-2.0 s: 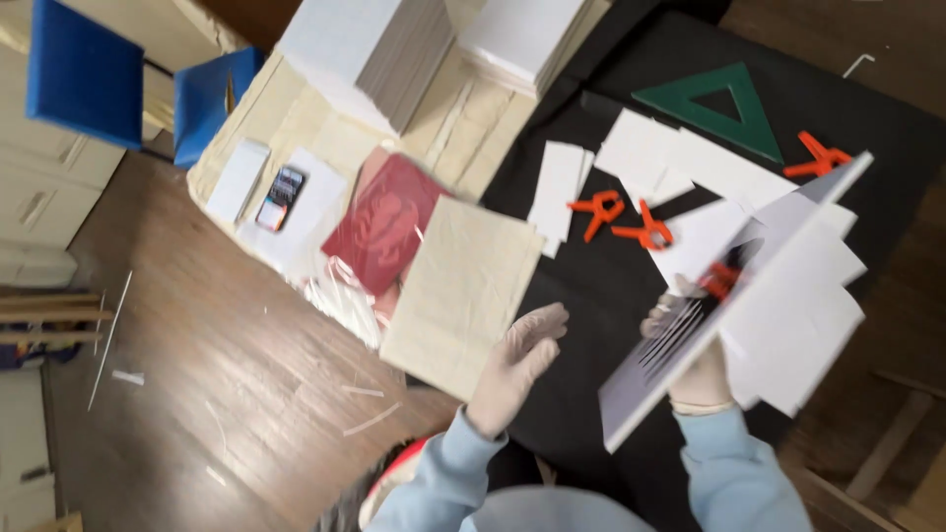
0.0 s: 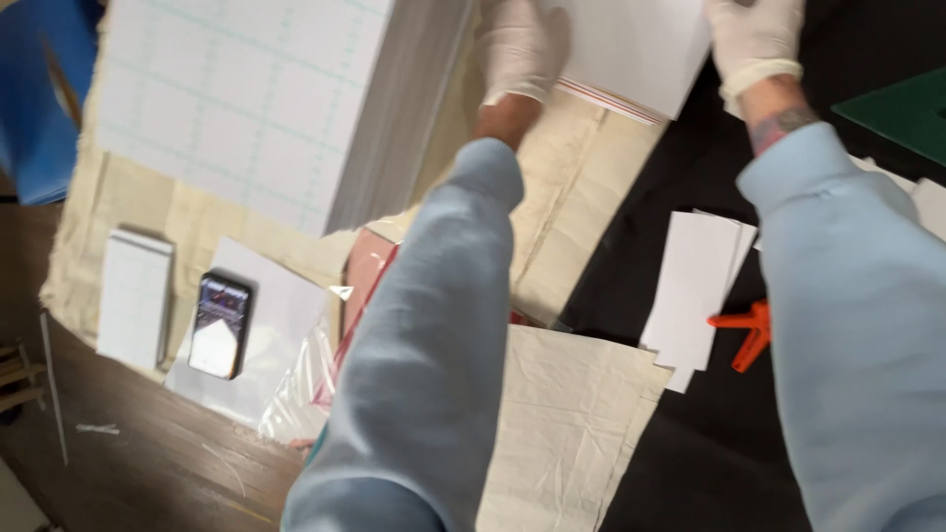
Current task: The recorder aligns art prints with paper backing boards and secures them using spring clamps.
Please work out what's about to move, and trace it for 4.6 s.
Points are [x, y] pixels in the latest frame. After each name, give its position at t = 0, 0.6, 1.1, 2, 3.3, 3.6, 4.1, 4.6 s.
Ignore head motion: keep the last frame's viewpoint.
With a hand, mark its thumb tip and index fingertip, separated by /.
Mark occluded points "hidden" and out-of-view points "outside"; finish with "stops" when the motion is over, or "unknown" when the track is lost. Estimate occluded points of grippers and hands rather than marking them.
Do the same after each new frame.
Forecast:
white backing board with green grid: [236, 96] [269, 134] [310, 135] outside outside [784, 488] [695, 490] [667, 509]
white board with mounted dark print: [633, 44] [614, 66] [614, 66] [614, 66] [614, 66] hidden hidden hidden
left hand: [563, 9]/[540, 6] [247, 448]/[274, 456] outside/[367, 519] outside outside outside outside/[624, 526] outside/[606, 525]

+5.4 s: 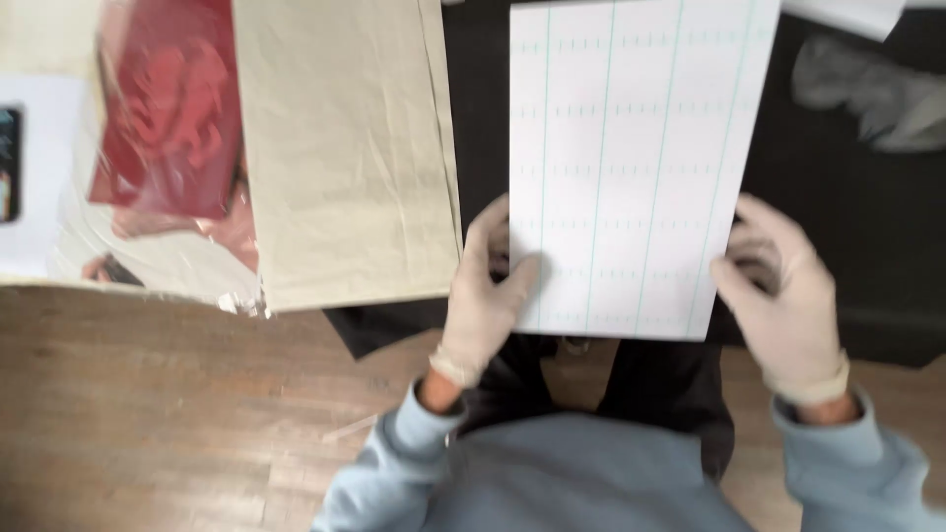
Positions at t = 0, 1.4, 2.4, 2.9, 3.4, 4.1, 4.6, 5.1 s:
white backing board with green grid: [628, 170] [803, 138] [608, 207] [606, 215] [605, 226] stops
left hand: [544, 266]/[508, 201] [488, 273]/[472, 252] [558, 308]/[587, 270] [588, 343]/[582, 268] [600, 353]/[595, 278] [599, 353]/[597, 281] [601, 353]/[600, 279] [598, 338]/[597, 276]
right hand: [711, 267]/[729, 204] outside [655, 359]/[643, 300] [639, 350]/[640, 303] [640, 349]/[637, 306] [642, 347]/[642, 309] [638, 340]/[643, 324] [639, 332]/[646, 314]

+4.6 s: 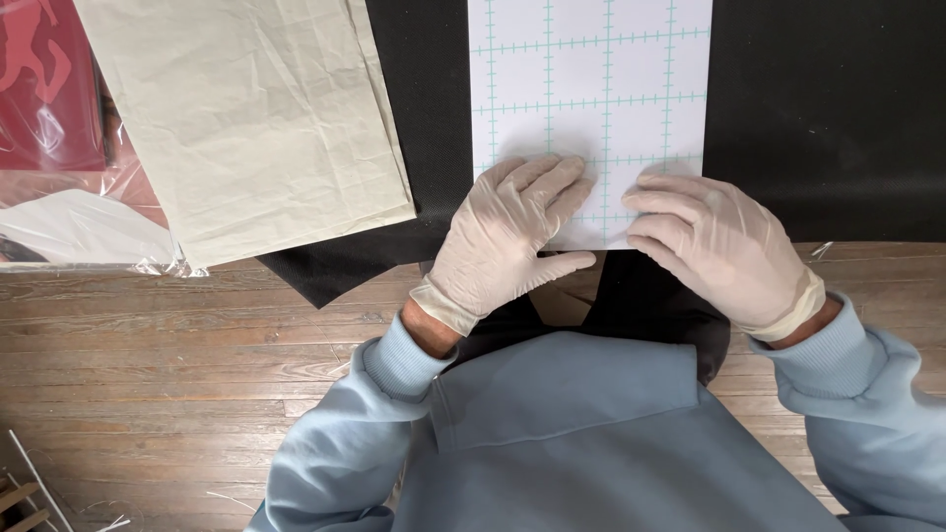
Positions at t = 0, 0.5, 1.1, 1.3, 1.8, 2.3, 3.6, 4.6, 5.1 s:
white backing board with green grid: [588, 106] [589, 101] [593, 104] [597, 103] [599, 104] [605, 90] [601, 93] stops
left hand: [587, 265]/[583, 175] [583, 248]/[579, 171] [578, 240]/[585, 172] [581, 240]/[590, 182] [571, 292]/[594, 245] [581, 272]/[593, 222] [589, 256]/[598, 195] [588, 263]/[596, 200] [581, 261]/[593, 201]
right hand: [632, 246]/[637, 226] [633, 236]/[642, 214] [639, 232]/[647, 213] [641, 230]/[649, 213] [648, 224]/[656, 208] [649, 208]/[659, 192] [600, 273]/[624, 200] [594, 284]/[627, 204] [603, 285]/[626, 206]

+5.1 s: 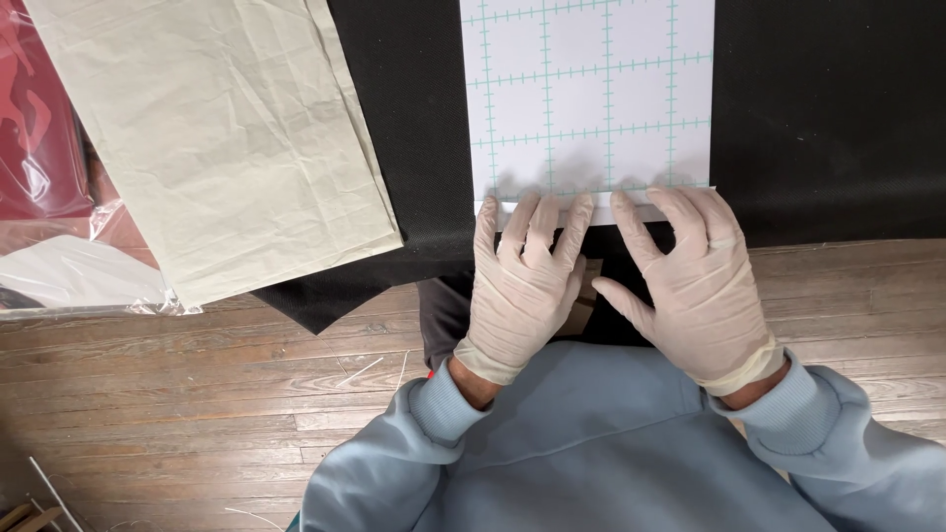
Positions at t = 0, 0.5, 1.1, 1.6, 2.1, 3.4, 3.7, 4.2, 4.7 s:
left hand: [575, 258]/[582, 198] [570, 256]/[577, 198] [567, 255]/[571, 199] [572, 265]/[578, 201] [574, 265]/[568, 200] [593, 287]/[598, 193] [585, 285]/[574, 194] [555, 265]/[519, 197] [527, 253]/[488, 202]
right hand: [599, 282]/[616, 201] [601, 280]/[621, 201] [605, 279]/[623, 203] [600, 284]/[609, 210] [606, 282]/[618, 209] [631, 273]/[637, 194] [635, 273]/[630, 189] [662, 257]/[671, 189] [685, 242]/[696, 193]

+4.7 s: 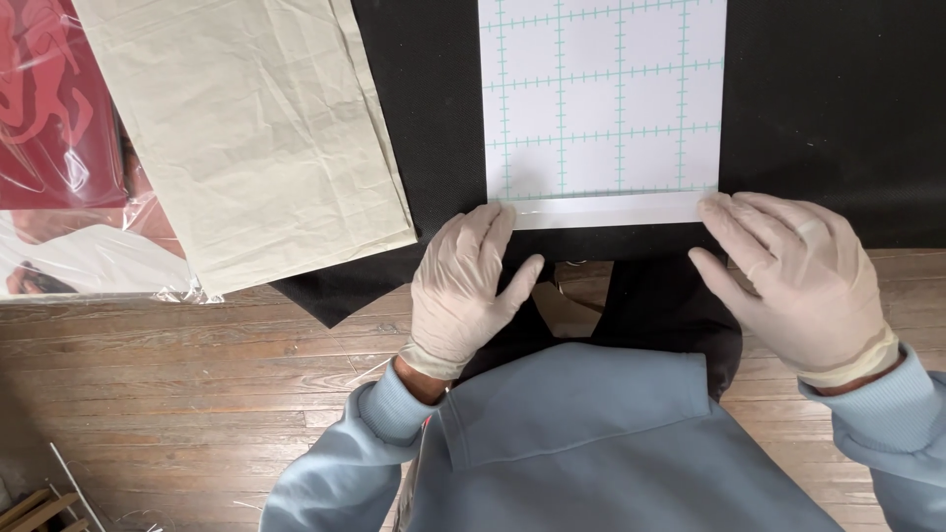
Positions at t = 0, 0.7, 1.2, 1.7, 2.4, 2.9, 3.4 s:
white backing board with green grid: [603, 95] [610, 66] [623, 17] outside [503, 96] hidden hidden
left hand: [543, 259]/[508, 207] [524, 238]/[472, 154] [512, 7]/outside [606, 207]/[603, 148] [261, 317]/[285, 292] [186, 308]/[204, 292] [354, 340]/[365, 330]
right hand: [700, 253]/[711, 206] [749, 223]/[788, 149] [735, 52]/outside outside [430, 43]/[423, 54] outside outside

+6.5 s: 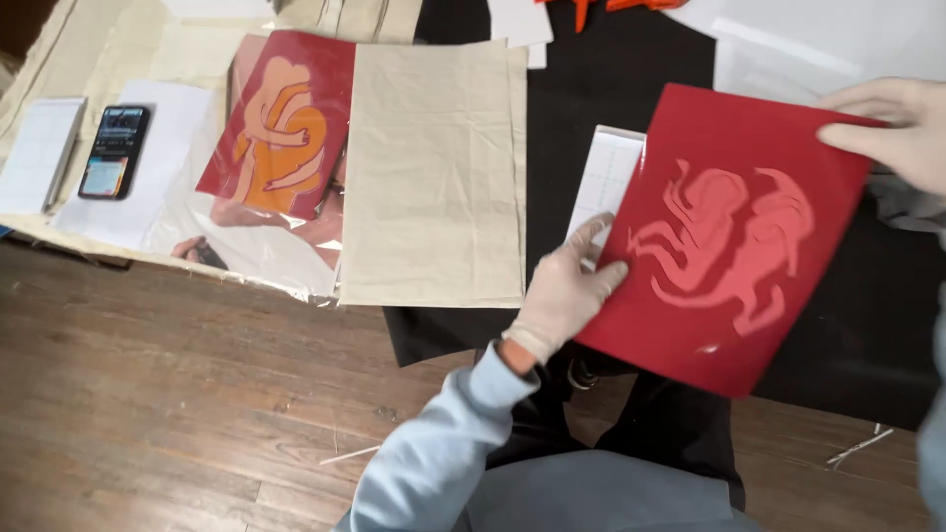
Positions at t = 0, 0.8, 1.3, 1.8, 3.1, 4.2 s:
white backing board with green grid: [603, 177] [603, 177] [603, 177] [603, 177] [603, 177] [595, 214]
red art print with two pink figures: [724, 239] [646, 232] [646, 232] [646, 232] [646, 232] [673, 241]
white paper strip: [519, 21] outside outside outside [890, 480] [527, 285]
white paper strip: [537, 56] [537, 56] [537, 56] outside [905, 318] [905, 318]
left hand: [624, 269]/[610, 215] [562, 17]/outside [537, 16]/outside outside [652, 395]/[715, 313] [627, 339]/[668, 317]
right hand: [829, 135]/[825, 111] [845, 216]/[835, 199] [880, 302]/[871, 288] [912, 324]/[908, 295] outside [649, 364]/[660, 336]

